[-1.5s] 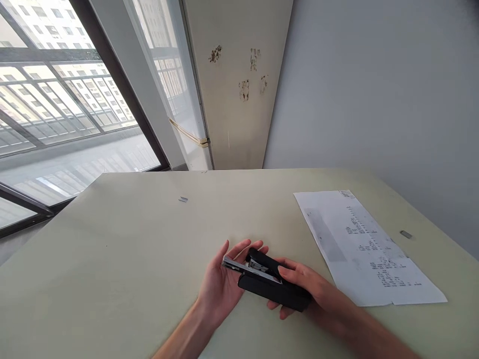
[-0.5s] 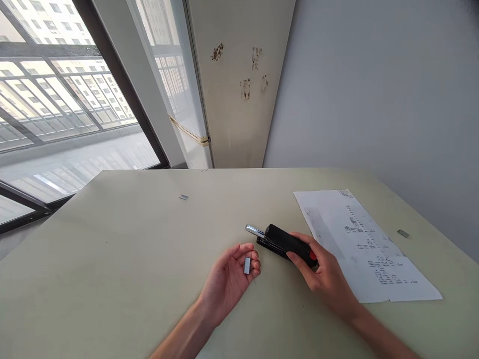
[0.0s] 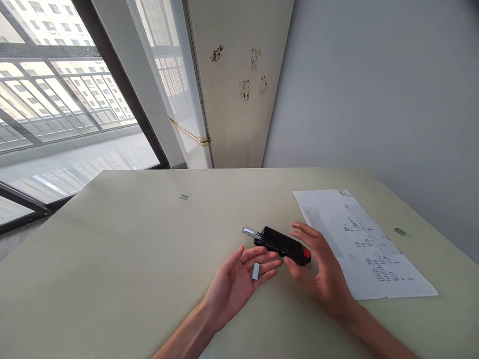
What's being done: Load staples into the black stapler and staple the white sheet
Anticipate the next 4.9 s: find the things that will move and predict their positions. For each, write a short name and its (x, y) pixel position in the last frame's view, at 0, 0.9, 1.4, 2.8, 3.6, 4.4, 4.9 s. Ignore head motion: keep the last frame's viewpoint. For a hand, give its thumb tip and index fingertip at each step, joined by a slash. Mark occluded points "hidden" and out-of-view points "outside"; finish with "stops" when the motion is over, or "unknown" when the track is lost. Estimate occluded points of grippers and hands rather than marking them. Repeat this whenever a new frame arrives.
black stapler with red button: (283, 245) (283, 245) (283, 245) (208, 206) (182, 199) stops
short silver strip of staples: (256, 271) (322, 220) hidden (324, 218) stops
left hand: (246, 246)/(267, 251) (238, 245)/(253, 253) (250, 256)/(237, 234) (198, 217)/(185, 207) (202, 227)/(193, 211) (224, 240)/(218, 248) (222, 240)/(217, 248)
right hand: (289, 259)/(289, 236) (321, 226)/(322, 218) (321, 226)/(319, 225) (286, 255)/(279, 237) (286, 254)/(277, 244) (288, 253)/(278, 253) (289, 253)/(279, 255)

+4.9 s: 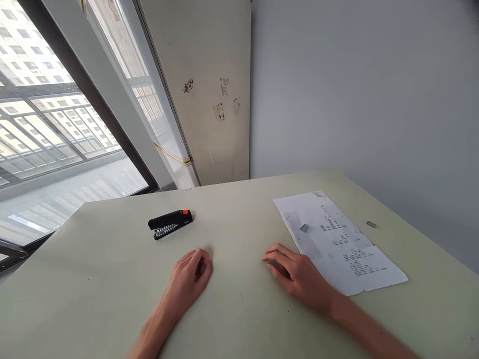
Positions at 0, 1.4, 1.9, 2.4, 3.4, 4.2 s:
white printed sheet of paper: (334, 241) (334, 241) (334, 241) (334, 241) (315, 248) (264, 283)
left hand: (209, 262)/(205, 270) (198, 261)/(192, 272) (202, 257)/(195, 267) (204, 255)/(198, 265) (204, 259)/(200, 269) (230, 309)/(222, 255)
right hand: (273, 265)/(265, 268) (263, 264)/(258, 269) (264, 259)/(258, 264) (270, 252)/(265, 260) (300, 221)/(297, 217) (291, 237)/(287, 238)

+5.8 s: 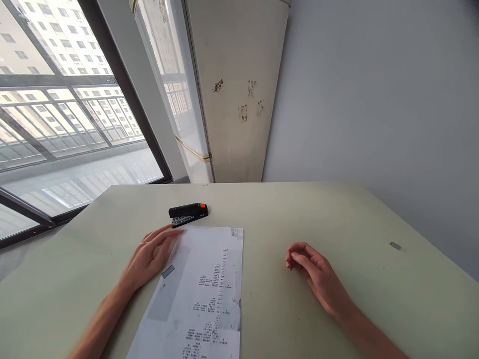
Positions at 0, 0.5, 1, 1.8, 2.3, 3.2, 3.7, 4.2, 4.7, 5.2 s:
black stapler with red button: (189, 213) (189, 213) (189, 213) (189, 213) (189, 213) (189, 213) (189, 213) (189, 213) (195, 210) (292, 257)
left hand: (170, 242)/(179, 232) (166, 245)/(165, 233) (161, 243)/(165, 233) (155, 245)/(164, 231) (156, 245)/(165, 232) (159, 244)/(166, 232) (163, 242)/(166, 232) (175, 220)/(167, 204) (194, 213)/(193, 206) (292, 262)/(290, 252)
right hand: (293, 250)/(291, 257) (294, 253)/(292, 260) (295, 253)/(293, 261) (293, 253)/(292, 260) (293, 253)/(292, 260) (293, 253)/(291, 260) (293, 254)/(292, 260) (293, 253)/(290, 259) (293, 253)/(290, 259) (322, 234)/(315, 240)

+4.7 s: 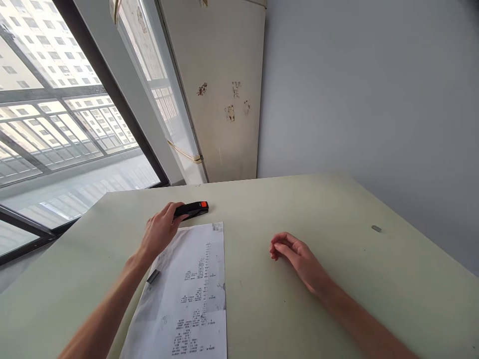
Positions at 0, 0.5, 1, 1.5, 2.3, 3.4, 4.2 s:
black stapler with red button: (189, 210) (278, 247) (285, 246) (284, 248) (283, 247) (285, 250) (288, 251)
left hand: (186, 213)/(185, 207) (274, 249)/(273, 241) (281, 250)/(281, 241) (266, 259)/(266, 244) (267, 257)/(266, 250) (244, 258)/(247, 257) (154, 281)/(151, 281)
right hand: (275, 241)/(274, 247) (301, 223)/(297, 229) (295, 226)/(293, 227) (297, 224)/(293, 227) (294, 225)/(290, 231) (284, 254)/(287, 248) (285, 256)/(287, 249)

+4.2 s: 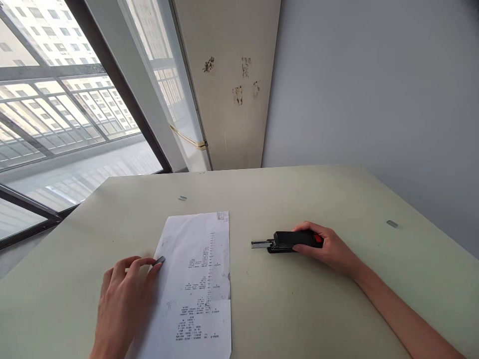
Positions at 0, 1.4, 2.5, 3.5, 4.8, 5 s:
short silver strip of staples: (160, 260) hidden (283, 257) (257, 238) (260, 241) (268, 249)
left hand: (157, 266)/(153, 266) (256, 237)/(252, 244) (280, 251)/(276, 261) (251, 239)/(250, 238) (251, 242)/(249, 246) (260, 248)/(258, 254)
right hand: (293, 246)/(294, 239) (292, 243)/(292, 238) (288, 255)/(283, 254) (289, 247)/(288, 234) (314, 218)/(299, 225) (315, 216)/(300, 225)

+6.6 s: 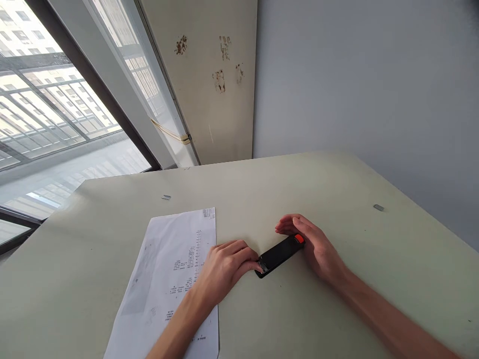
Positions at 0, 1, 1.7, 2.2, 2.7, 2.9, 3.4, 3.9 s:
black stapler with red button: (281, 254) (278, 258) (279, 251) (278, 248) (281, 244) (284, 241) (283, 248) (282, 250)
white printed sheet of paper: (171, 281) (176, 284) (209, 316) (226, 323) (229, 325) stops
left hand: (261, 261)/(257, 266) (194, 216)/(189, 212) (228, 246)/(222, 241) (234, 253)/(228, 242) (239, 256)/(234, 245) (240, 256)/(234, 246) (238, 257)/(236, 247) (241, 257)/(237, 248)
right hand: (295, 217)/(281, 226) (273, 265)/(273, 252) (272, 256)/(273, 248) (270, 254)/(272, 245) (273, 251)/(274, 240) (275, 248)/(277, 237) (275, 255)/(275, 244) (273, 257)/(274, 246)

